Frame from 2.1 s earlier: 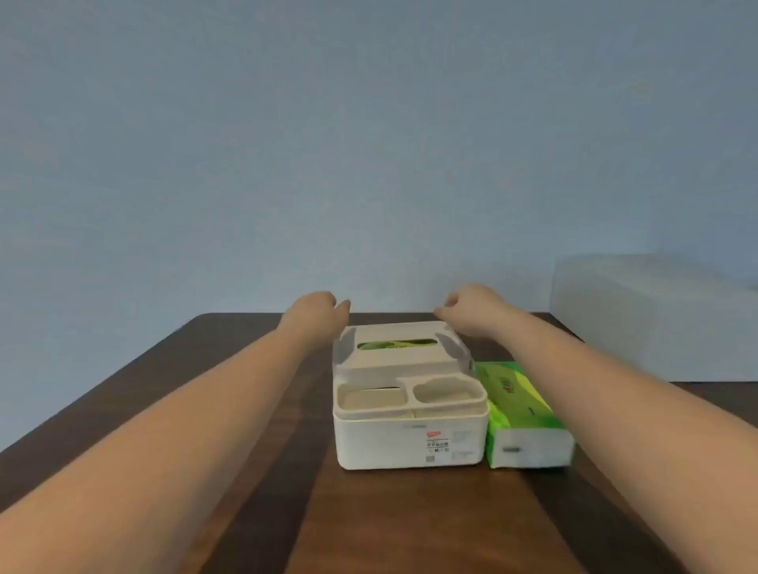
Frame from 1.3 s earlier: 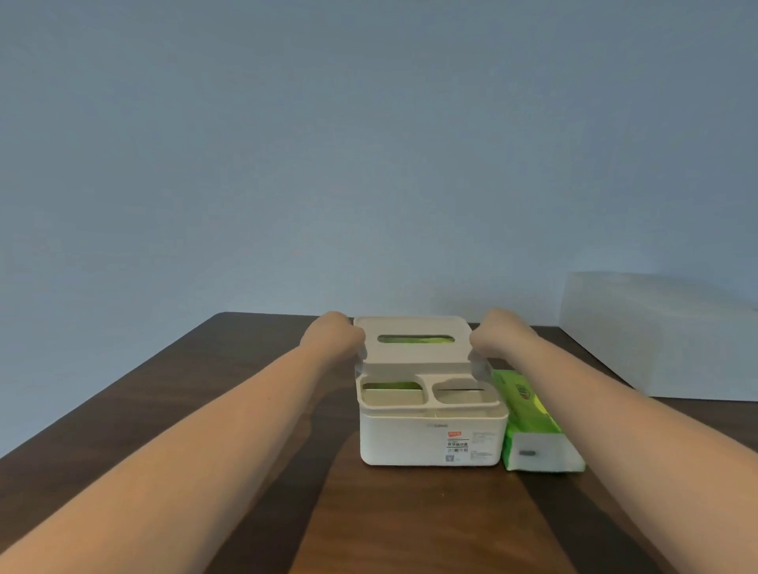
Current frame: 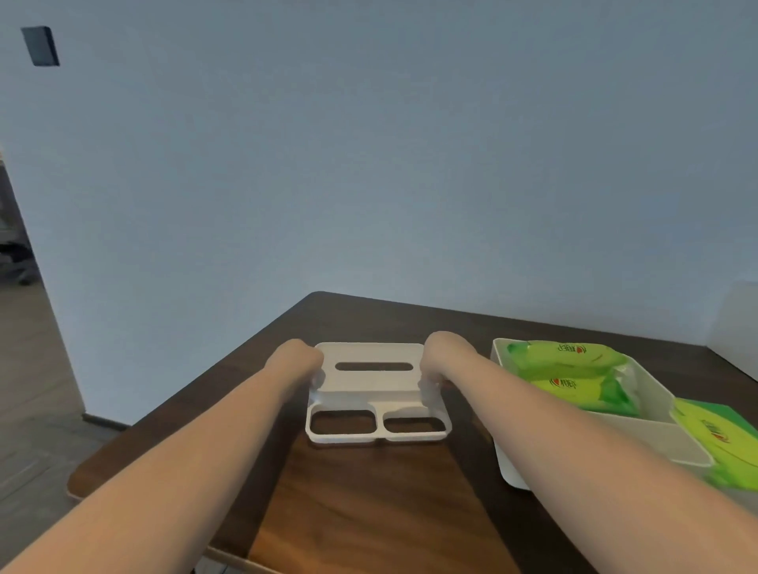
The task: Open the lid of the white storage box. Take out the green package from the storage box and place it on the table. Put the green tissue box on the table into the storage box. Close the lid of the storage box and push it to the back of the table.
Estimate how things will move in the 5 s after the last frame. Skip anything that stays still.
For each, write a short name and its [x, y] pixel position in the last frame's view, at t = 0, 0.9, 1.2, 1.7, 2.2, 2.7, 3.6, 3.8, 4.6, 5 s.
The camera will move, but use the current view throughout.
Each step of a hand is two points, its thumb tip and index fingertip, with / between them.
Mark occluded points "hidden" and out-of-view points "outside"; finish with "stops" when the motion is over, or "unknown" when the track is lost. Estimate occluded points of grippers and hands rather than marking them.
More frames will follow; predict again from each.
white slotted box lid: [375, 389] [404, 397] [404, 397] [404, 397] [404, 397] [404, 397] [404, 397] [404, 397] [381, 393] [388, 371]
crumpled green package: [571, 375] [571, 375] [571, 375] [572, 369] [500, 290] [451, 322] [440, 325] stops
full green tissue pack: [717, 444] [717, 444] [717, 444] [755, 488] [740, 471] [698, 345] [575, 385] [574, 384] [576, 374] [576, 374]
left hand: [307, 361]/[309, 364] [380, 317]/[380, 322] [525, 347]/[507, 333] [523, 347]/[529, 344] [462, 289]/[466, 292] [468, 338]/[457, 324] [431, 341]/[415, 307] [423, 344]/[410, 316] [341, 356]/[329, 351] [353, 337]/[325, 330]
right hand: [433, 379]/[438, 374] [471, 340]/[470, 345] [620, 325]/[604, 314] [659, 424]/[695, 420] [652, 420]/[685, 387] [662, 325]/[695, 283] [550, 402]/[506, 344] [539, 395]/[509, 350] [426, 379]/[431, 382] [439, 346]/[436, 344]

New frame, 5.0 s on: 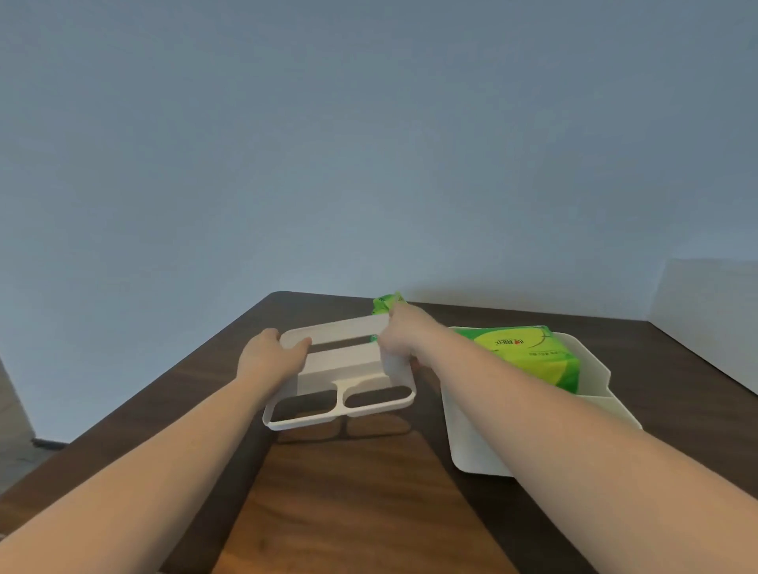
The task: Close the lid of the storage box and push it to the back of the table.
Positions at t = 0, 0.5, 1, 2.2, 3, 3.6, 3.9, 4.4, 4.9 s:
white slotted box lid: [339, 368] [495, 341] [546, 372] [527, 375] [547, 379] [542, 381] [548, 381] [643, 346] [652, 303]
white storage box: [533, 414] [533, 414] [533, 414] [533, 414] [539, 432] [534, 430] [538, 433] [637, 389] [649, 335]
full green tissue pack: [521, 357] [521, 357] [521, 357] [521, 357] [528, 354] [528, 357] [534, 357] [627, 327] [645, 292]
left hand: [305, 337]/[277, 331] [401, 316]/[411, 325] [449, 333]/[462, 337] [443, 333]/[452, 323] [465, 391]/[470, 403] [459, 393]/[460, 415] [459, 388]/[458, 425] [555, 359]/[561, 378] [587, 314]/[588, 319]
right hand: [391, 340]/[390, 337] [525, 309]/[538, 315] [575, 340]/[580, 348] [567, 355]/[562, 342] [614, 377]/[587, 380] [612, 391]/[600, 402] [612, 431]/[606, 430] [719, 395]/[715, 390] [716, 335]/[713, 339]

